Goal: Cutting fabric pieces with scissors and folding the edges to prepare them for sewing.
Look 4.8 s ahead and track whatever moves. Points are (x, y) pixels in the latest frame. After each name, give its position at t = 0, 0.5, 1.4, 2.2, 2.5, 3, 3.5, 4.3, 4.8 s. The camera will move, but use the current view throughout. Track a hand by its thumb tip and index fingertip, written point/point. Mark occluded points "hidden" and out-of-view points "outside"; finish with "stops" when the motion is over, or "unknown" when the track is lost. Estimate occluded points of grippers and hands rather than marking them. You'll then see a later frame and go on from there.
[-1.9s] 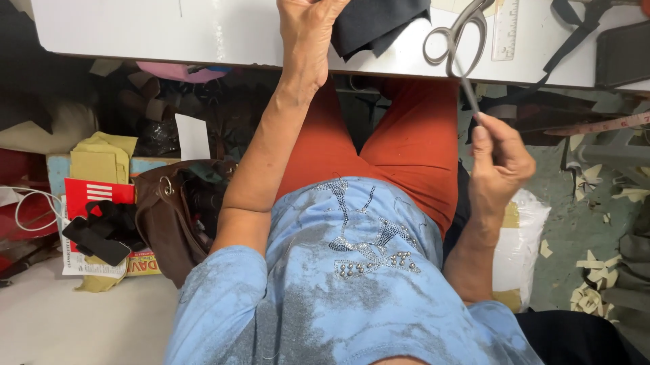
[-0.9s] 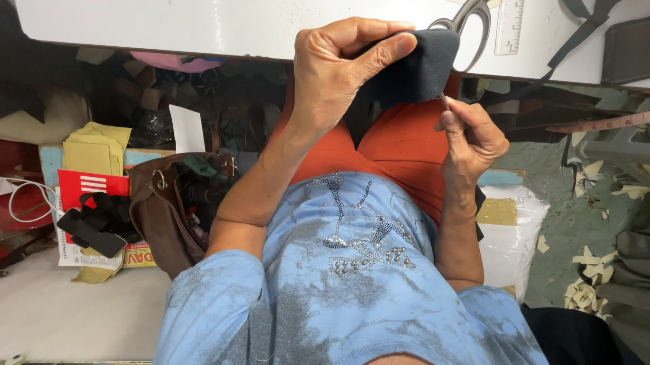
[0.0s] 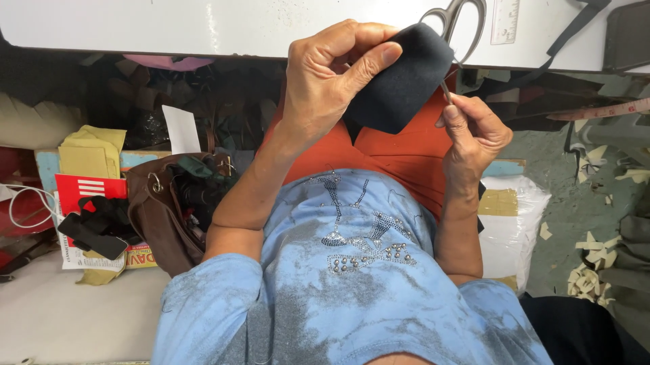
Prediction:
dark navy fabric piece: (402, 81) (390, 77) (383, 81) (373, 69) (367, 63) (365, 66) (360, 67) (350, 58) (369, 50)
thin pointed metal tool: (445, 90) (433, 87) (430, 89) (448, 74) (444, 63) (430, 69) (429, 69) (490, 49) (433, 54)
left hand: (396, 53)/(399, 36) (376, 58)/(396, 31) (381, 58)/(379, 42) (381, 45)/(375, 33) (370, 35)/(367, 37) (369, 36)/(369, 28) (366, 39)/(366, 30) (341, 23)/(326, 42) (318, 24)/(319, 10)
right hand: (449, 105)/(452, 96) (442, 109)/(446, 100) (439, 112)/(442, 103) (448, 107)/(449, 98) (460, 106)/(465, 98) (455, 106)/(460, 99) (454, 106)/(458, 99) (479, 99)/(480, 93) (395, 79)/(407, 85)

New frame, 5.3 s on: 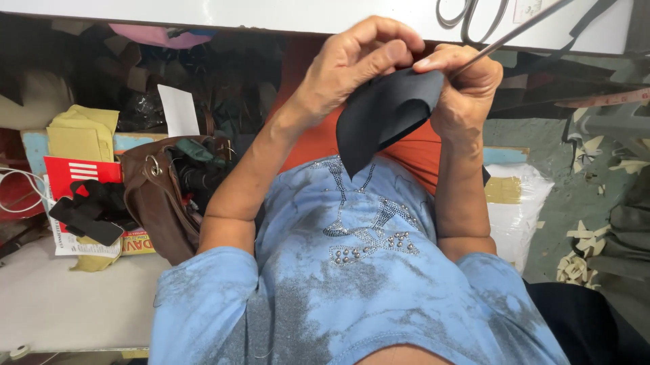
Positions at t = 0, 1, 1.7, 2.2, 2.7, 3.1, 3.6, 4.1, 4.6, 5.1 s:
dark navy fabric piece: (386, 114) (393, 81) (365, 54) (356, 63) (349, 59) (354, 84) (355, 88) (365, 97) (371, 90) (377, 88)
thin pointed metal tool: (505, 39) (484, 30) (434, 64) (443, 53) (437, 66) (431, 83) (436, 88) (441, 98) (437, 94) (444, 84)
left hand: (400, 49)/(413, 45) (402, 42)/(403, 28) outside (349, 13)/(357, 4) (339, 8)/(348, 1) (372, 51)/(372, 36) (378, 57)/(379, 37) (382, 61)/(378, 47) (392, 60)/(387, 45) (384, 48)/(383, 45)
right hand: (428, 70)/(423, 66) (462, 65)/(452, 50) (458, 97)/(455, 85) (472, 98)/(470, 86) (467, 102)/(467, 90) (445, 100)/(444, 91) (451, 105)/(451, 98) (448, 110)/(447, 101) (441, 106)/(442, 96) (451, 105)/(452, 96)

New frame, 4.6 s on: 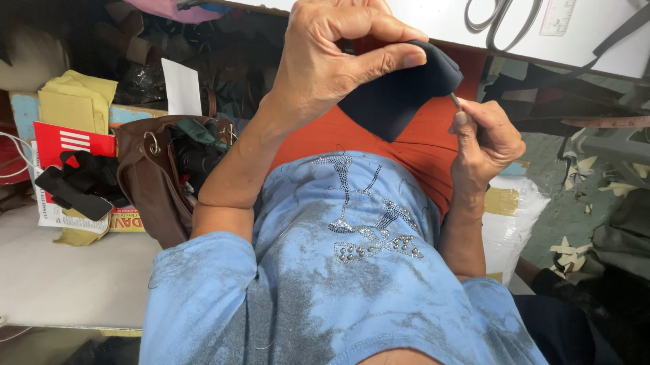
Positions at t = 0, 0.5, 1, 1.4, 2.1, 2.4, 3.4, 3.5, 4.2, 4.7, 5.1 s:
dark navy fabric piece: (398, 89) (406, 88) (424, 63) (424, 63) (421, 62) (408, 75) (400, 85) (400, 87) (393, 86) (399, 88) (394, 92)
thin pointed metal tool: (455, 100) (463, 91) (447, 92) (449, 92) (449, 88) (445, 94) (453, 94) (454, 95) (452, 93) (460, 99) (453, 98)
left hand: (425, 60)/(421, 44) (419, 47)/(418, 43) (421, 48)/(422, 40) (434, 53)/(434, 30) (421, 48)/(422, 24) (425, 55)/(423, 32) (420, 52)/(416, 39) (418, 50)/(412, 40) (418, 49)/(409, 43) (415, 52)/(407, 44) (415, 53)/(413, 38)
right hand: (458, 113)/(460, 103) (468, 113)/(470, 104) (456, 109)/(456, 100) (453, 108)/(452, 99) (454, 104)/(454, 94) (449, 103)/(448, 96) (458, 103)/(458, 96) (462, 106)/(462, 97) (458, 104)/(459, 95) (463, 108)/(464, 99) (457, 104)/(457, 95)

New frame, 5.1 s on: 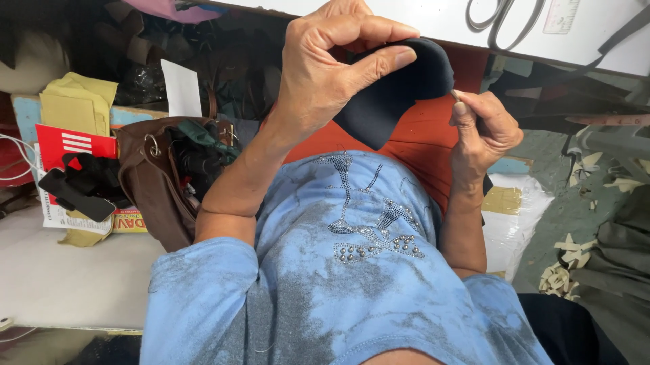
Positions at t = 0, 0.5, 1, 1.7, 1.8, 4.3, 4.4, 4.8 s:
dark navy fabric piece: (392, 91) (392, 91) (394, 86) (409, 89) (408, 84) outside outside (416, 18)
thin pointed metal tool: (454, 95) (456, 96) (456, 87) (458, 94) (456, 94) outside stops
left hand: (414, 52)/(411, 36) (410, 54)/(409, 33) (414, 48)/(409, 42) (416, 50)/(419, 34) (423, 55)/(421, 41) outside outside (451, 0)/outside
right hand: (458, 101)/(458, 93) (460, 103)/(460, 95) (464, 104)/(466, 96) (461, 102)/(460, 93) (460, 102)/(458, 94) outside outside outside

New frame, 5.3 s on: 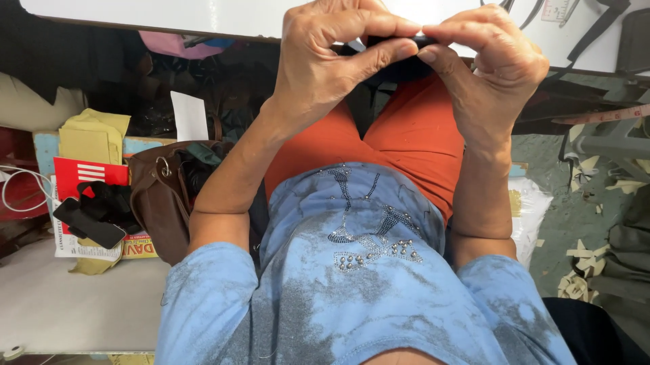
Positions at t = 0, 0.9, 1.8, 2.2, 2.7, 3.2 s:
dark navy fabric piece: (398, 61) (396, 71) (401, 86) (397, 92) (393, 95) (391, 97)
left hand: (417, 48)/(416, 31) (423, 54)/(414, 56) (417, 66)/(409, 66) (409, 66)/(414, 53) (401, 68)/(391, 72) (401, 69)/(385, 71)
right hand: (421, 45)/(433, 29) (415, 64)/(430, 61) (413, 63)/(426, 65) (417, 59)/(429, 69) (410, 60)/(421, 73) (410, 63)/(421, 75)

